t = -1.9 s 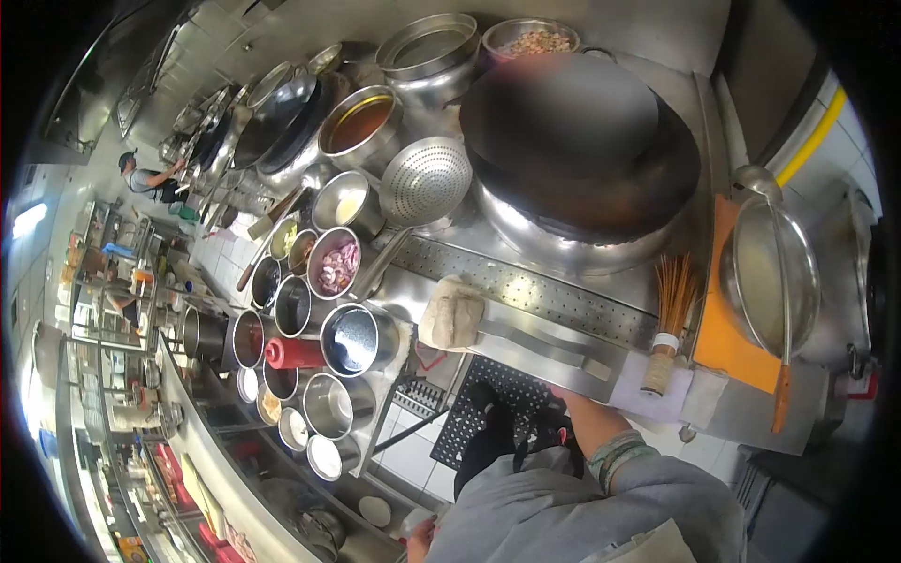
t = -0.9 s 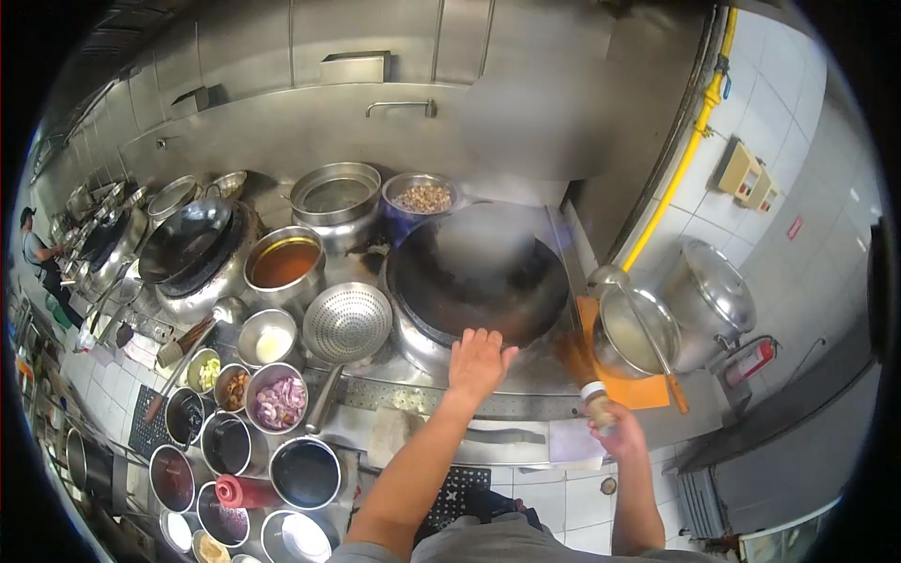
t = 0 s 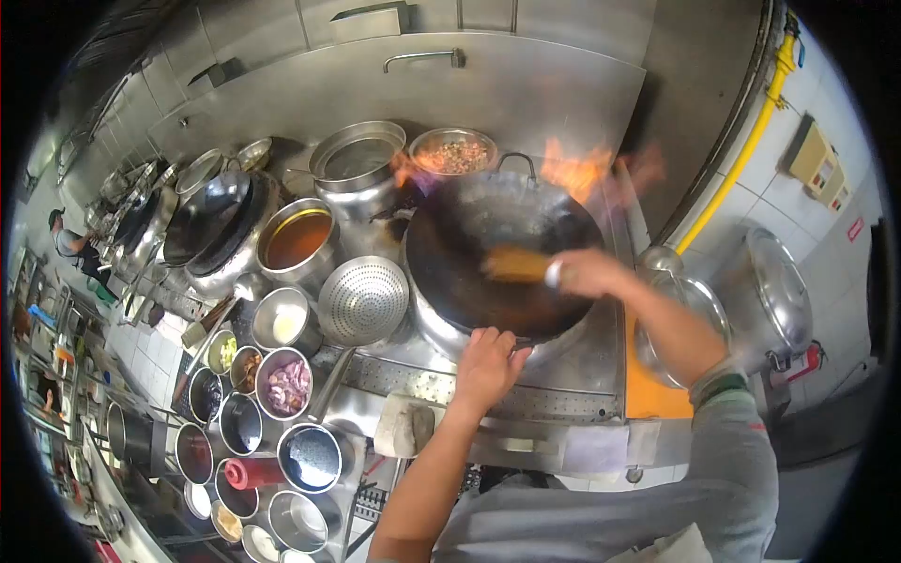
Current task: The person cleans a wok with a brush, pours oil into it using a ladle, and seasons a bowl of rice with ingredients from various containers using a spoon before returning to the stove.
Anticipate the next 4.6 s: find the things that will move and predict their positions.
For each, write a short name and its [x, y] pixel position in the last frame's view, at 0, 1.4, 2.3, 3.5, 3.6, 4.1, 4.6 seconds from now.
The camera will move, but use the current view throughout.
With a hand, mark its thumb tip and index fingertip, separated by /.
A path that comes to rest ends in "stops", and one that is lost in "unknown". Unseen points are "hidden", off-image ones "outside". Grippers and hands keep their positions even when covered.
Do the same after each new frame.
bamboo wok brush: [538, 269] [553, 304] [490, 252] [464, 270] [531, 298] [489, 291] [474, 259]
left hand: [525, 354]/[511, 352] [521, 353]/[506, 347] [532, 353]/[516, 348] [515, 353]/[497, 347] [501, 354]/[485, 346] [492, 352]/[476, 341] [503, 352]/[488, 344]
right hand: [568, 285]/[561, 263] [588, 316]/[572, 296] [509, 285]/[510, 265] [509, 299]/[489, 260] [579, 307]/[552, 279] [544, 306]/[514, 280] [514, 283]/[500, 260]

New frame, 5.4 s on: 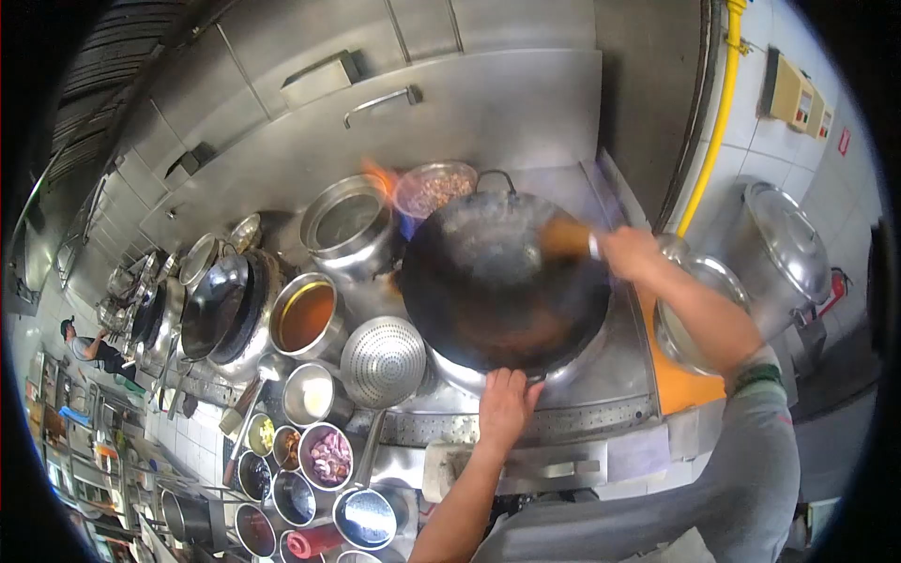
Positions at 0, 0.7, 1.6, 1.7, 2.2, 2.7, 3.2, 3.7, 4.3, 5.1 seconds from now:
bamboo wok brush: [580, 242] [668, 225] [619, 405] stops
long steel ladle with wooden handle: [701, 303] [701, 303] [701, 303] [711, 314] [544, 278] [351, 330] [317, 325] [455, 293] [553, 281] [589, 285]
left hand: [539, 386]/[523, 384] [537, 386]/[524, 382] [544, 389]/[531, 388] [546, 390]/[533, 388] [497, 480]/[479, 454] [418, 551]/[403, 538] [394, 547]/[383, 538] [412, 524]/[401, 512] [544, 390]/[534, 387] [550, 390]/[540, 390]
right hand: [611, 264]/[594, 243] [689, 287]/[696, 241] [716, 388]/[731, 367] [734, 389]/[744, 374] [605, 387]/[595, 340] [370, 378]/[362, 348] [304, 341]/[305, 345] [484, 336]/[480, 343] [586, 327]/[580, 314] [622, 381]/[623, 340]

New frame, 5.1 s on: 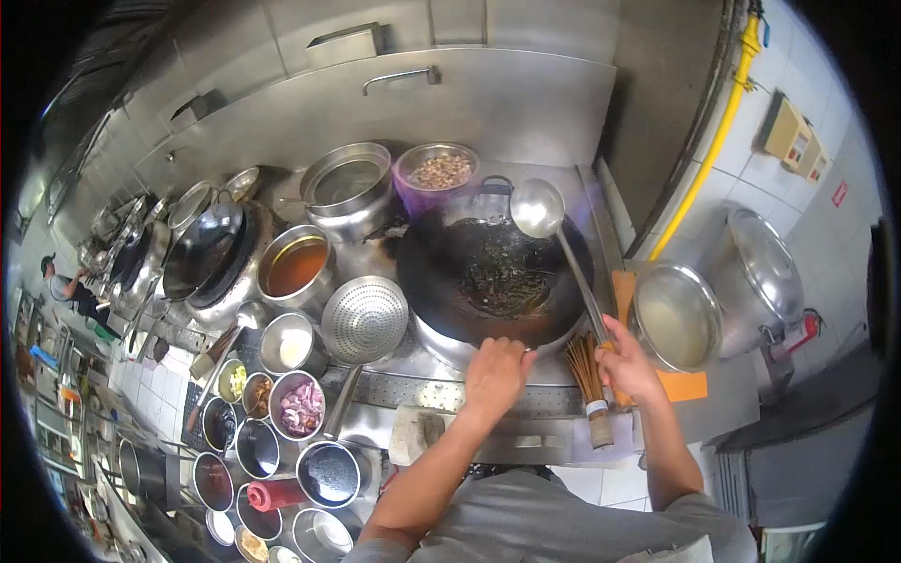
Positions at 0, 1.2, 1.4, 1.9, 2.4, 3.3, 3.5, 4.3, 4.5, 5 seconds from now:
long steel ladle with wooden handle: [573, 267] [294, 282] [330, 271] [500, 254] [594, 263] [354, 276] [315, 297] [557, 286] [568, 303] [587, 300]
left hand: [529, 354]/[520, 353] [370, 503]/[357, 489] [374, 500]/[364, 485] [403, 481]/[394, 466] [425, 470]/[415, 455] [397, 472]/[386, 458] [398, 458]/[380, 440] [182, 455]/[161, 409] [147, 450]/[128, 425] [473, 556]/[474, 526]
right hand: [597, 354]/[601, 318] [338, 271]/[338, 281] [392, 267]/[390, 281] [533, 298]/[527, 276] [646, 344]/[635, 305] [392, 328]/[387, 292] [350, 333]/[345, 305] [609, 319]/[596, 309] [614, 338]/[605, 312] [636, 366]/[630, 329]

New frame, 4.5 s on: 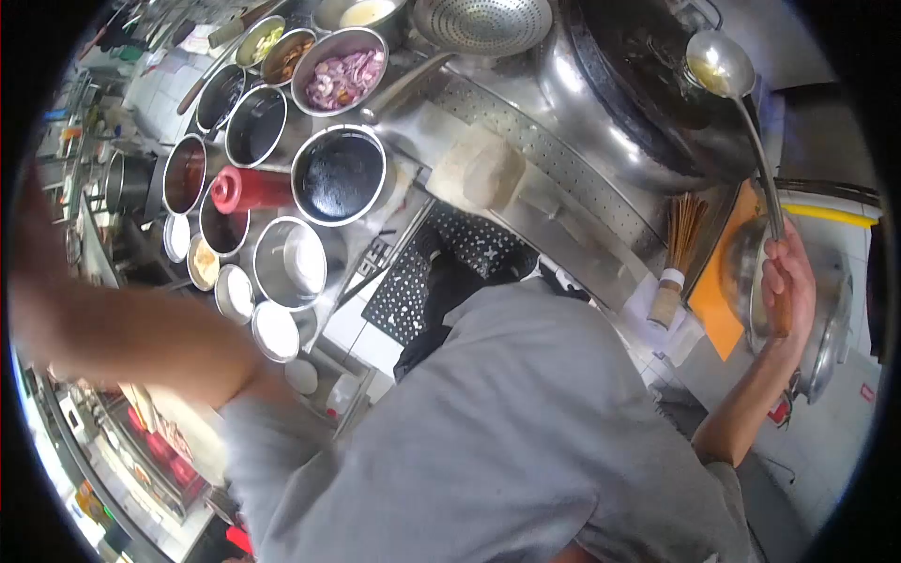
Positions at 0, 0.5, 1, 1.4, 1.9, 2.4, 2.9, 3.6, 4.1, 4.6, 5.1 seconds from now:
large black wok: [664, 70] [664, 70] [664, 70] [664, 70] [664, 70] [664, 70] [664, 70] [678, 66] [685, 48] stops
long steel ladle with wooden handle: [763, 166] [758, 182] [753, 160] [763, 155] [771, 168] [790, 271] [793, 285] [798, 254] stops
right hand: [784, 245]/[779, 212] [746, 284]/[764, 247] [744, 269]/[760, 231] [750, 279]/[765, 238] [746, 282]/[764, 243] [764, 356]/[780, 329] [777, 343]/[795, 328] [673, 111]/[684, 115] [694, 94]/[706, 101] [696, 99]/[707, 105] [696, 107]/[707, 112]

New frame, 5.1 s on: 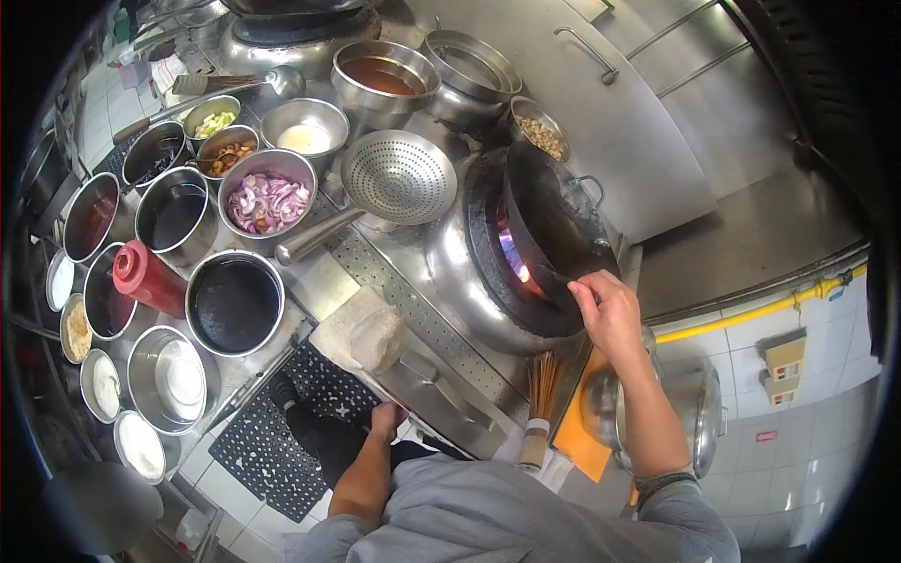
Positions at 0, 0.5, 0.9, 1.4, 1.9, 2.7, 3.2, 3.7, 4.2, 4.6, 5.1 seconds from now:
large black wok: [563, 229] [564, 230] [505, 255] stops
left hand: [397, 398]/[403, 400] [397, 398]/[402, 399] [378, 404]/[379, 409] [583, 341]/[580, 320] [580, 346]/[574, 332] [187, 560]/[174, 544] outside outside outside outside outside
right hand: [575, 284]/[583, 287] [574, 286]/[581, 288] [561, 320]/[570, 311] [542, 434]/[537, 423] [516, 427]/[512, 419] outside unknown

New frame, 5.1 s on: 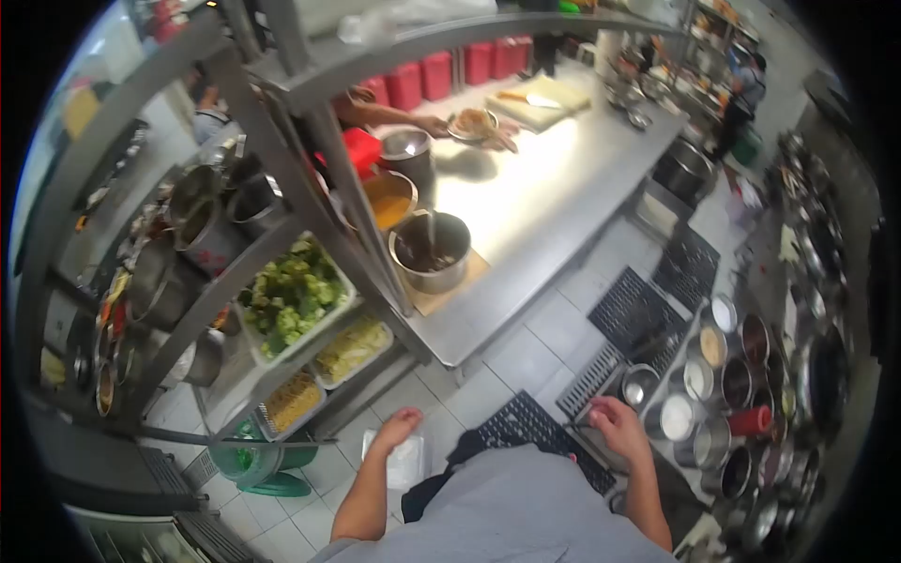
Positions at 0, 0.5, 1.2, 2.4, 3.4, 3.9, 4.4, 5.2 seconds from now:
steel bowl of rice with orange topping: [473, 125] [473, 125] [473, 125] [539, 188] [692, 235] [709, 251] [722, 254] [730, 261]
long metal seasoning spoon: [698, 399] [698, 399] [698, 399] [699, 398] [756, 338] [742, 313] [732, 327] [742, 320]
left hand: [419, 416]/[422, 414] [469, 501]/[483, 503] [495, 421]/[506, 426] [484, 206]/[483, 210] [620, 248]/[618, 248] [653, 258]/[649, 258] [662, 261]/[660, 262] [667, 282]/[664, 280]
right hand: [595, 416]/[593, 404] [644, 416]/[643, 407] [678, 422]/[677, 417] [709, 419]/[709, 430] [771, 354]/[769, 356] [752, 321]/[752, 325] [745, 342]/[743, 343] [756, 340]/[754, 342]

